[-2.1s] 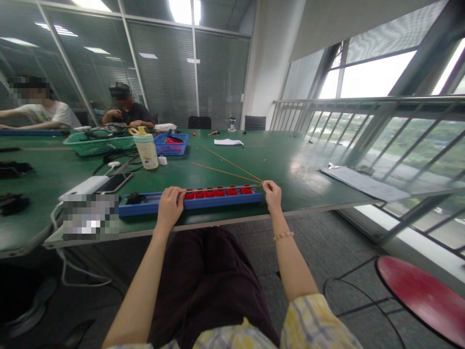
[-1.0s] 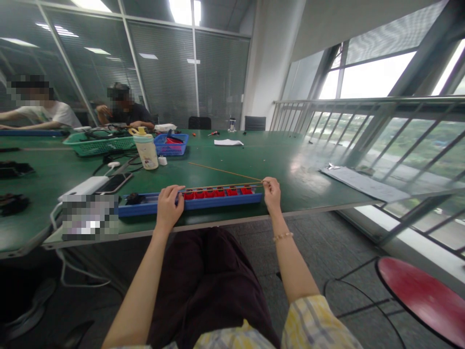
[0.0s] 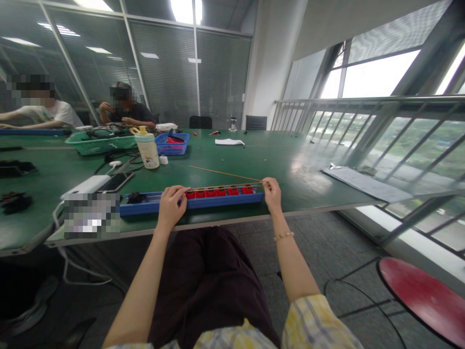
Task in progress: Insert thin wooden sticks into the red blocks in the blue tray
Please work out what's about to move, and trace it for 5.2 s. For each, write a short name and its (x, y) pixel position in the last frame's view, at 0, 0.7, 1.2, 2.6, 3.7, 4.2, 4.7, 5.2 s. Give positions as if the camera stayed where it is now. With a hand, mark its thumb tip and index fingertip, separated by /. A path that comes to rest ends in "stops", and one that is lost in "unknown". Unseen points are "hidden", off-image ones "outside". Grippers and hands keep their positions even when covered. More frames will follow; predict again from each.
thin wooden stick: (226, 174) (227, 174) (222, 185) (225, 185) (224, 185) (221, 185) stops
left hand: (185, 196)/(190, 189) (183, 195)/(187, 187) (181, 197)/(186, 184) (182, 196)/(188, 188) (181, 195)/(185, 188) (179, 195)/(181, 186) stops

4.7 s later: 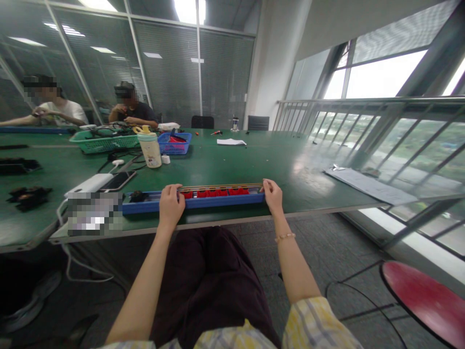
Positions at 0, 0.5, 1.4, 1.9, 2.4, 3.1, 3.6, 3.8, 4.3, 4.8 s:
thin wooden stick: (222, 185) (221, 185) (227, 184) (233, 184) (239, 183) (241, 168) (251, 177) (249, 178) (258, 184) (258, 184)
right hand: (265, 181)/(261, 182) (267, 181)/(258, 183) (271, 181)/(269, 180) (272, 183)/(273, 182) (272, 184)/(266, 185) (278, 180)/(270, 189) (275, 186)/(272, 189) (271, 190)/(270, 191) (281, 193)/(283, 198) unknown

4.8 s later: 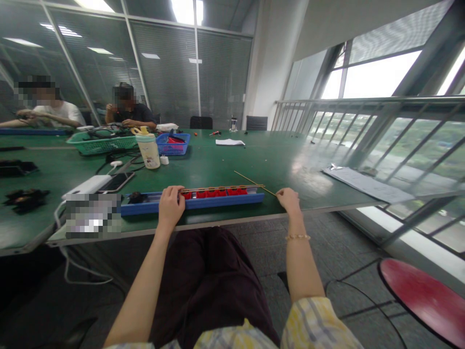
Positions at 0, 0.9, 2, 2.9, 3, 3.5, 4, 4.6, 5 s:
thin wooden stick: (222, 187) (223, 187) (225, 187) (234, 186) (234, 186) (245, 183) (258, 179) (251, 179) (249, 180)

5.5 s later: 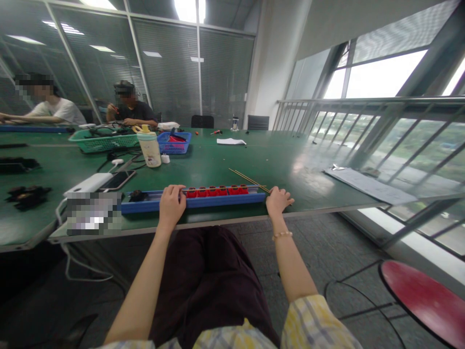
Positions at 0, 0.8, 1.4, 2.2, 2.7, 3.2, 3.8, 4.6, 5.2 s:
thin wooden stick: (223, 188) (223, 188) (222, 187) (227, 187) (235, 186) (242, 182) (251, 179) (249, 183) (253, 184)
right hand: (274, 195)/(271, 193) (265, 182)/(262, 184) (259, 185)/(256, 186) (268, 181)/(265, 185) (278, 181)/(274, 184) unknown

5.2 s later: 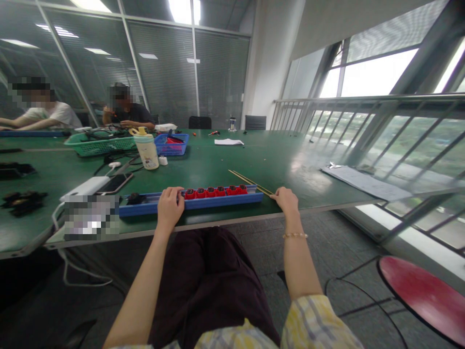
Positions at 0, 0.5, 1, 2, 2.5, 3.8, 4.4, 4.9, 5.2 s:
thin wooden stick: (256, 184) (258, 186) (258, 185) (259, 184) (258, 182) (255, 174) (224, 175) (223, 180) (224, 178)
thin wooden stick: (252, 183) (257, 186) (258, 185) (256, 184) (255, 183) (254, 175) (223, 178) (223, 184) (224, 184)
thin wooden stick: (252, 184) (257, 186) (257, 186) (255, 185) (254, 184) (252, 176) (221, 182) (223, 187) (223, 188)
right hand: (272, 196)/(276, 198) (276, 197)/(281, 199) (281, 198)/(283, 198) (284, 199)/(283, 198) (284, 198)/(284, 195) (283, 185)/(280, 186) (264, 183)/(259, 184) stops

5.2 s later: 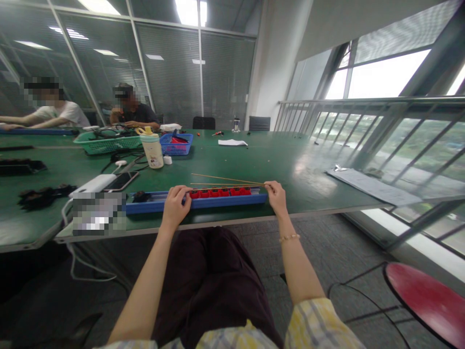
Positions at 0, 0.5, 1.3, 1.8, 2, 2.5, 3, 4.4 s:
thin wooden stick: (228, 178) (228, 179) (235, 171) (230, 179) (229, 179) (228, 179) (236, 169) (228, 185)

